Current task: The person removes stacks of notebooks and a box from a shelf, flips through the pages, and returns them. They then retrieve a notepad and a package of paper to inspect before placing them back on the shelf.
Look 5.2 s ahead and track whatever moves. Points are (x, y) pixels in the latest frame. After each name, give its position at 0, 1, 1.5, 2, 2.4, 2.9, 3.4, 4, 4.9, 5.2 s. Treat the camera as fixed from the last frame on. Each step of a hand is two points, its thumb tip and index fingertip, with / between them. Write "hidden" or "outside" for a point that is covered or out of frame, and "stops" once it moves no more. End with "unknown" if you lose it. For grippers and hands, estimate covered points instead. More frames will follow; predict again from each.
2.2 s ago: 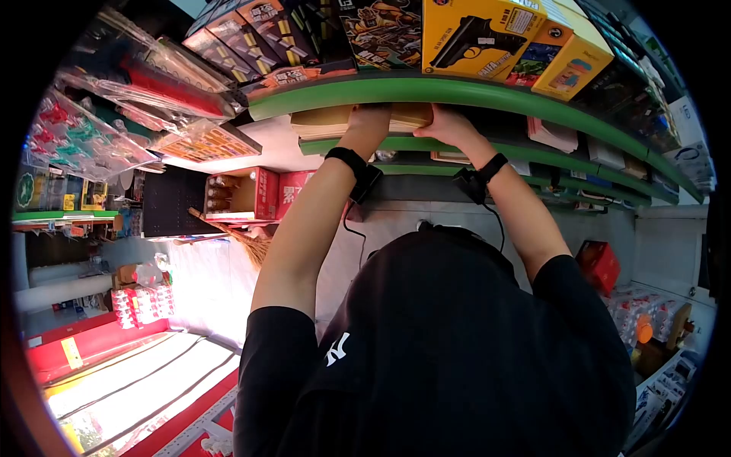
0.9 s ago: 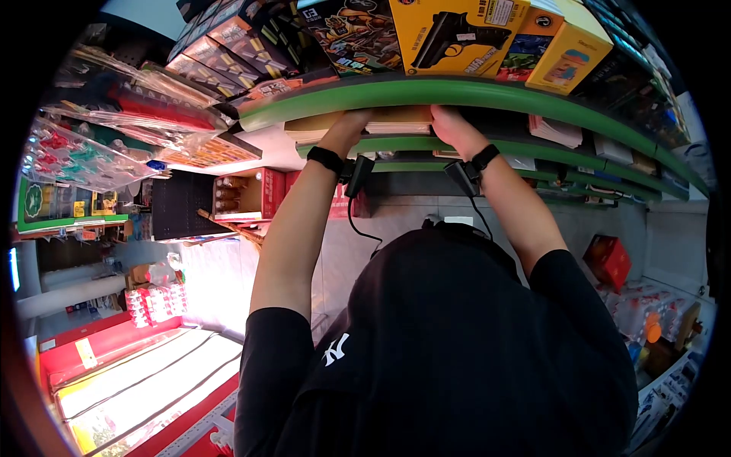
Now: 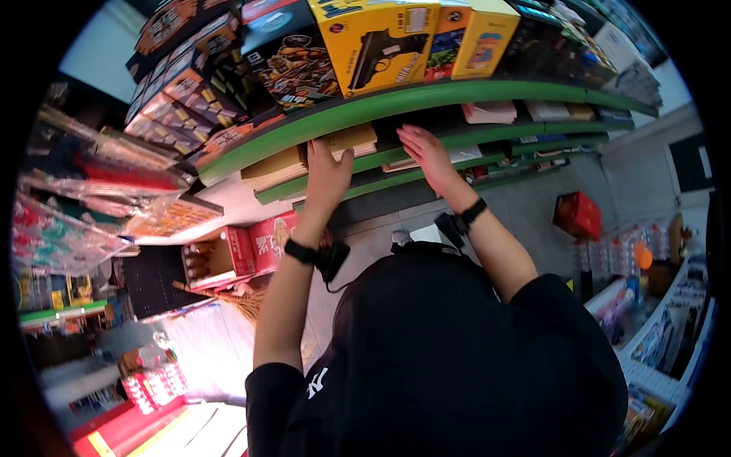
pink notebooks with red fish cover: (490, 112) (503, 110) (503, 110) (509, 110) (517, 113) (495, 114) stops
left hand: (345, 145)/(332, 127) (495, 102)/(483, 97) (493, 106)/(476, 101) (516, 129)/(496, 112) (502, 131)/(491, 131) (472, 173)/(480, 177) (448, 282)/(441, 280) (531, 240)/(527, 240) (539, 243)/(536, 244) (543, 242)/(540, 243)
right hand: (416, 132)/(405, 127) (519, 106)/(515, 102) (514, 94)/(507, 96) (513, 99)/(508, 102) (532, 106)/(523, 104) (549, 153)/(546, 150) (615, 175)/(611, 174) (633, 122)/(641, 119) (618, 107)/(619, 100) (617, 107)/(618, 101)

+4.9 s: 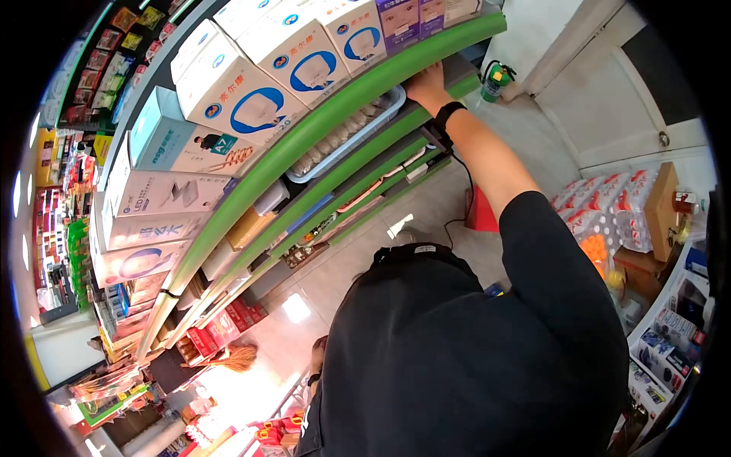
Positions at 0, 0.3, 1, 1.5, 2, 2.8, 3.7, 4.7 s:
left hand: (326, 338)/(329, 335) (328, 337)/(333, 335) (334, 338)/(338, 336) (335, 337)/(338, 335) (335, 335)/(340, 333) (336, 336)/(341, 334) (330, 347)/(334, 344) (183, 330)/(178, 324)
right hand: (406, 75)/(406, 57) (407, 75)/(408, 57) (404, 78)/(408, 54) (404, 81)/(412, 55) (401, 77)/(412, 52) (413, 91)/(434, 62) (396, 219)/(391, 222) (190, 302)/(189, 283)

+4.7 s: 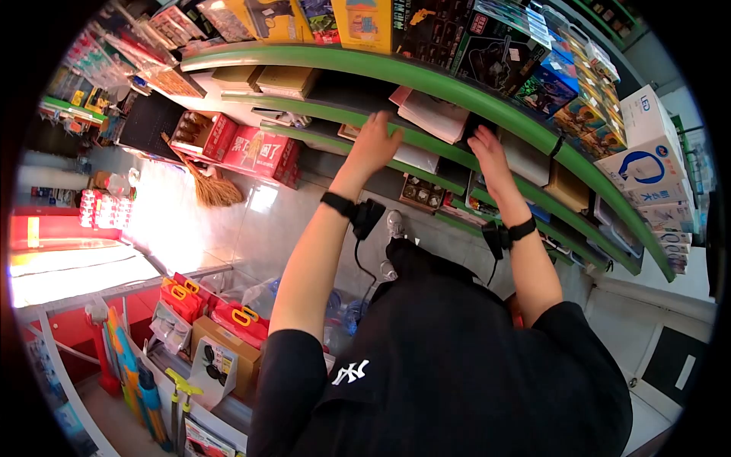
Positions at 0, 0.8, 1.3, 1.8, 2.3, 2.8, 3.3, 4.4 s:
pink notebooks with red fish cover: (434, 115) (442, 128) (402, 137) (368, 187) (413, 210) (391, 175) (395, 176) (394, 187)
pink notebooks with helicopter cover: (401, 97) (382, 109) (370, 118) (329, 151) (336, 161) (326, 140) stops
yellow notebooks in plastic wrap: hidden hidden hidden hidden (329, 114) (325, 99) stops
left hand: (399, 130)/(389, 114) (410, 75)/(420, 83) (380, 124)/(392, 113) (326, 167)/(347, 166) (320, 165)/(341, 160) (324, 153)/(343, 144) (328, 157)/(345, 145) (323, 153)/(347, 145)
right hand: (472, 138)/(477, 125) (474, 122)/(470, 120) (429, 127)/(421, 129) (378, 186)/(389, 184) (421, 213)/(423, 203) (404, 176)/(407, 170) (407, 175)/(406, 168) (411, 180)/(404, 170)

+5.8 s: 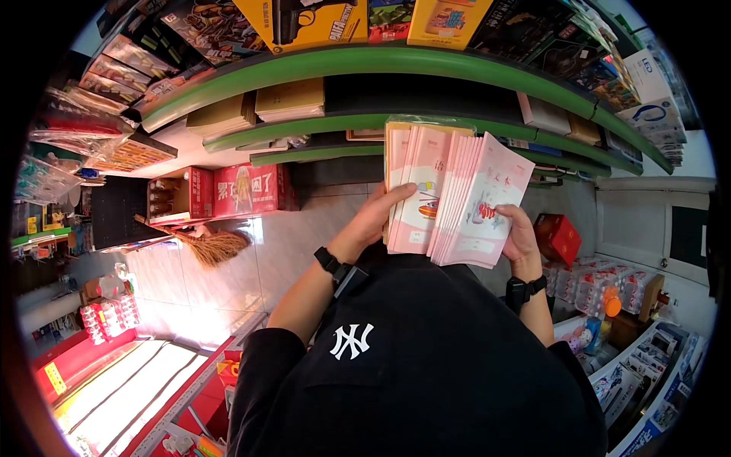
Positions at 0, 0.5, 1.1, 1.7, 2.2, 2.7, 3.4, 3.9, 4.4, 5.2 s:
pink notebooks with red fish cover: (484, 202) (502, 201) (501, 195) (466, 188) (472, 195) (479, 194) (485, 196) (480, 192) (491, 193) (495, 197)
pink notebooks with helicopter cover: (419, 192) (411, 182) (401, 176) (407, 177) (398, 179) (386, 175) (389, 173) (400, 179) (414, 187) (376, 187)
yellow notebooks in plastic wrap: (396, 131) (365, 127) (365, 130) (403, 118) (403, 114) (399, 111) (404, 114) (393, 112) (395, 116) (372, 119)
left hand: (410, 183)/(420, 178) (389, 174)/(397, 166) (382, 168)/(391, 161) (420, 182)/(421, 169) (413, 186)/(415, 170) (400, 181)/(402, 165) (405, 182)/(407, 169) (398, 176)/(403, 164) (392, 181)/(398, 171) (351, 177)/(355, 161)
right hand: (500, 207)/(485, 190) (516, 204)/(506, 190) (516, 195)/(507, 176) (484, 179)/(470, 169) (499, 190)/(476, 180) (500, 190)/(492, 181) (502, 195)/(493, 187) (498, 194)/(485, 185) (515, 192)/(500, 181) (508, 200)/(500, 181)

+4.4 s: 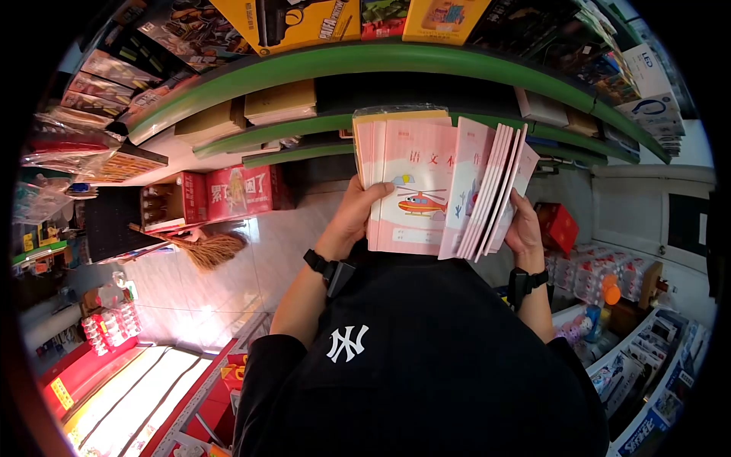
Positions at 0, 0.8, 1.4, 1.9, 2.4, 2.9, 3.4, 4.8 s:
pink notebooks with red fish cover: (491, 191) (494, 195) (459, 184) (420, 90) (392, 83) (355, 85) (333, 93) (352, 90)
pink notebooks with helicopter cover: (412, 189) (374, 190) (362, 205) (332, 229) (323, 229) (315, 240) (318, 238) (385, 197)
yellow notebooks in plastic wrap: (391, 115) (367, 119) (398, 188) (364, 198) (351, 190) (338, 198) (342, 198) (450, 175)
left hand: (391, 184)/(395, 173) (347, 182)/(351, 163) (348, 207)/(365, 200) (317, 237)/(328, 224) (308, 240)/(319, 227) (298, 252)/(310, 237) (302, 252)/(312, 238) (372, 202)/(373, 190)
right hand: (515, 190)/(499, 179) (509, 199)/(500, 180) (475, 190)/(473, 169) (448, 73)/(432, 67) (412, 70)/(404, 63) (367, 62)/(361, 54) (329, 102)/(328, 74) (467, 181)/(460, 173)

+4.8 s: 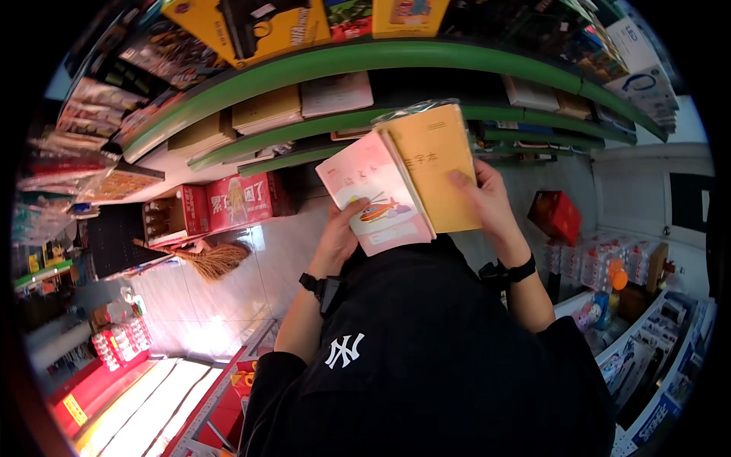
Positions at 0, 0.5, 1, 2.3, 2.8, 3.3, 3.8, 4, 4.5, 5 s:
pink notebooks with helicopter cover: (375, 195) (408, 217) (405, 219) (530, 225) (502, 203) (414, 82) (411, 80) (414, 80) (414, 87) (414, 87)
yellow notebooks in plastic wrap: (436, 168) (510, 176) (535, 121) (539, 102) stops
left hand: (363, 201)/(363, 190) (397, 225)/(399, 203) (377, 221)/(401, 206) (512, 158)/(528, 190) (445, 142)/(477, 133) (274, 248)/(292, 236) (238, 266)/(254, 253) (238, 258)/(253, 246) (274, 242)/(290, 235) (383, 196)/(395, 194)
right hand: (452, 173)/(446, 165) (536, 181)/(521, 174) (561, 121)/(549, 115) (551, 220)/(534, 209) (528, 201)/(513, 187) (432, 65)/(428, 62) (416, 63)/(426, 51) (420, 66)/(427, 59) (492, 116)/(486, 116) (543, 112)/(530, 109)

